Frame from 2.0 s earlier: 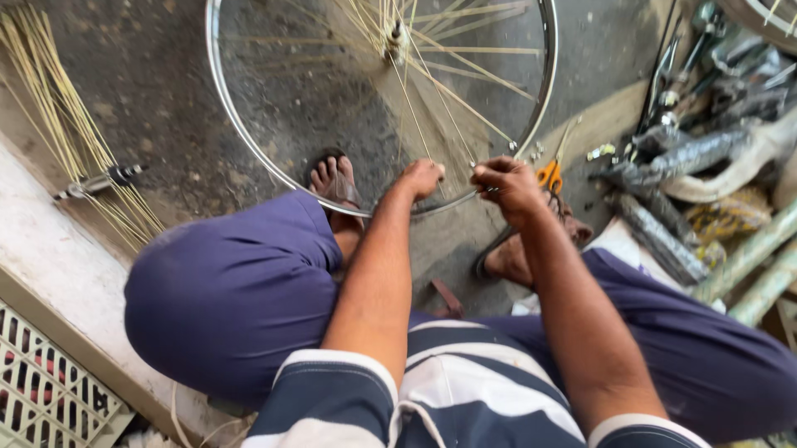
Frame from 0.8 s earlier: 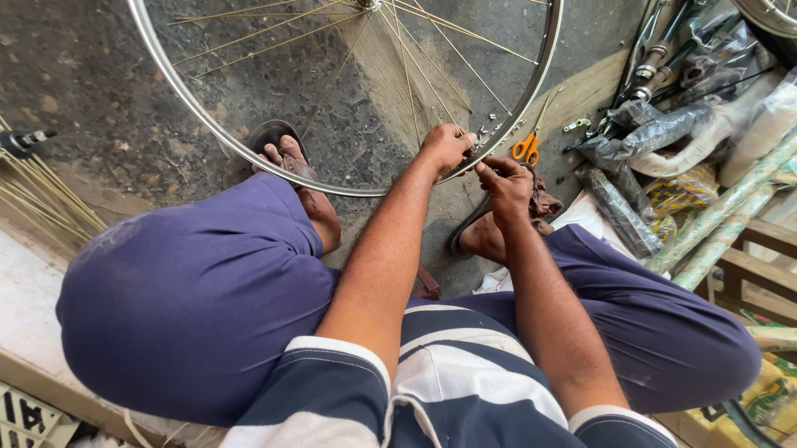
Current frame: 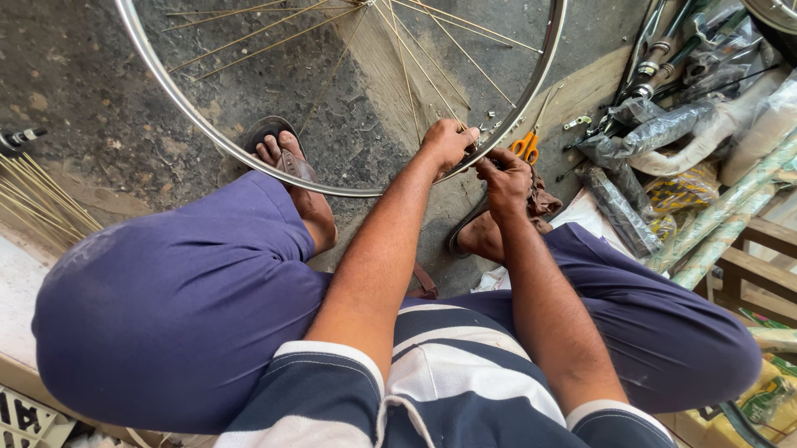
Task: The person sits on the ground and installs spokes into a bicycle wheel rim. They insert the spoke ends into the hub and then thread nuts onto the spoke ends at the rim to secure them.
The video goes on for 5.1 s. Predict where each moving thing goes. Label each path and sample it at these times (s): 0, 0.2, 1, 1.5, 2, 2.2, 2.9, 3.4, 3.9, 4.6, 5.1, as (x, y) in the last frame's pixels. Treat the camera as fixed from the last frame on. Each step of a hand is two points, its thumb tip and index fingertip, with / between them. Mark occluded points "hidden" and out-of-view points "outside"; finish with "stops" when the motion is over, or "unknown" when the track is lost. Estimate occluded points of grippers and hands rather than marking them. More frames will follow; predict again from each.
bicycle wheel with silver rim and brass-colored spokes: (351, 27) (353, 27) (360, 1) outside outside outside outside outside outside outside outside
left hand: (477, 131)/(472, 140) (478, 131)/(473, 141) (468, 139)/(453, 130) (470, 147)/(461, 138) (465, 146)/(474, 151) (451, 141)/(472, 152) (447, 138)/(468, 154) (448, 136)/(466, 156) (453, 139)/(474, 152) (469, 153)/(473, 143) (474, 147)/(471, 148)

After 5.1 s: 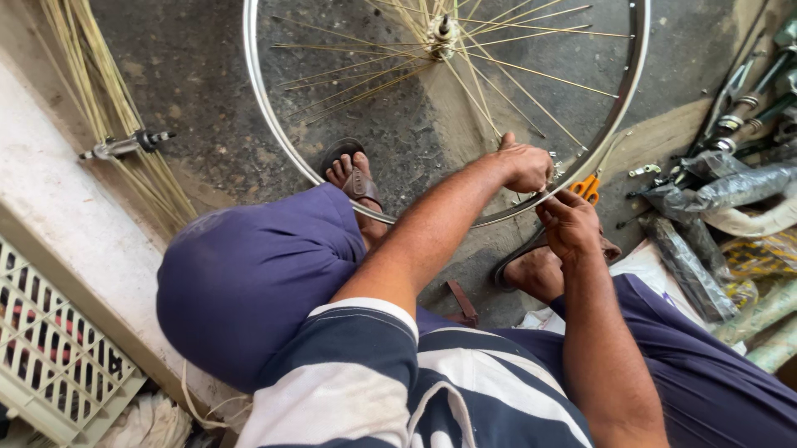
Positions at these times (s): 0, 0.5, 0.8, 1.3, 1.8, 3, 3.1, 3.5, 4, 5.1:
bicycle wheel with silver rim and brass-colored spokes: (442, 40) (436, 44) (436, 47) (434, 51) (437, 58) (458, 33) (460, 32) (469, 51) (463, 60) (443, 58)
left hand: (541, 189)/(537, 189) (539, 187)/(537, 189) (543, 189)/(534, 192) (537, 193)/(540, 184) (531, 188)/(521, 178) (532, 186)/(532, 180) (535, 185)/(535, 178) outside outside outside
right hand: (546, 196)/(545, 186) (545, 197)/(542, 187) (546, 196)/(543, 187) (543, 195)/(541, 186) (567, 191)/(552, 190) (562, 174)/(549, 175) (564, 174)/(550, 174) (549, 194)/(544, 182) (535, 223)/(527, 213) (523, 229)/(524, 223)

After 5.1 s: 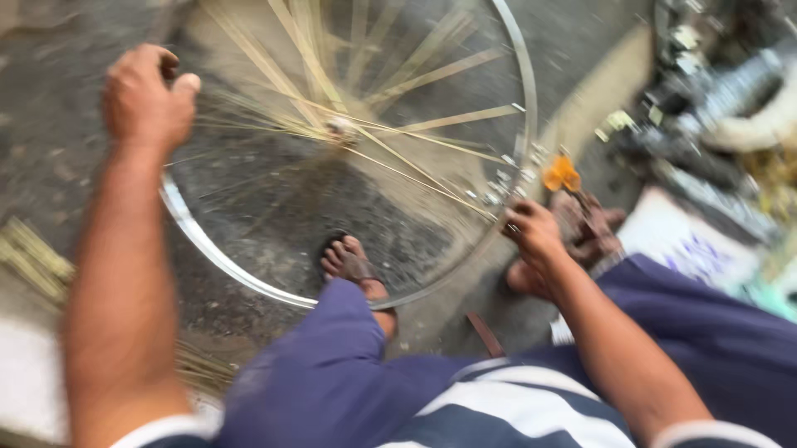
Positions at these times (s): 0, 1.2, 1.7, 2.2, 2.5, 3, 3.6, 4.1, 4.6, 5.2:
left hand: (200, 79)/(177, 59) (474, 214)/(469, 208) (477, 213)/(472, 211) (478, 211)/(472, 212) (471, 190)/(458, 181) (447, 223)/(444, 224) (481, 185)/(481, 187) stops
right hand: (509, 223)/(508, 216) (475, 213)/(471, 209) (477, 212)/(472, 208) (478, 213)/(473, 208) (478, 210)/(474, 205) (492, 199)/(488, 192) (507, 209)/(504, 202) (495, 204)/(497, 197) stops

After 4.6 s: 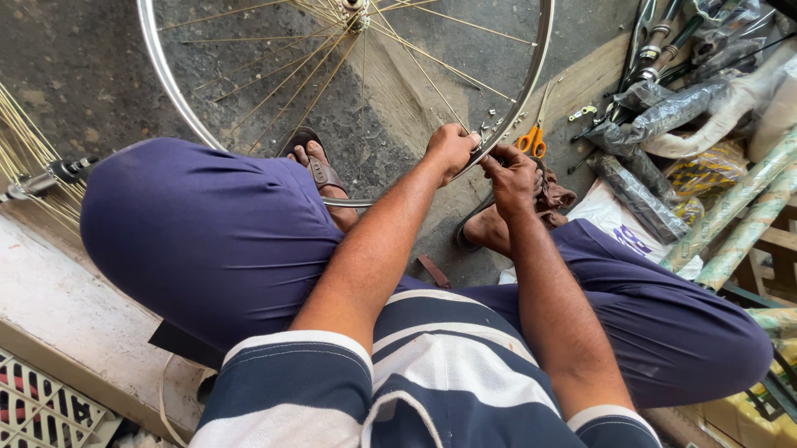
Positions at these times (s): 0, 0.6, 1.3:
bicycle wheel with silver rim and brass-colored spokes: (351, 25) (354, 16) (355, 6)

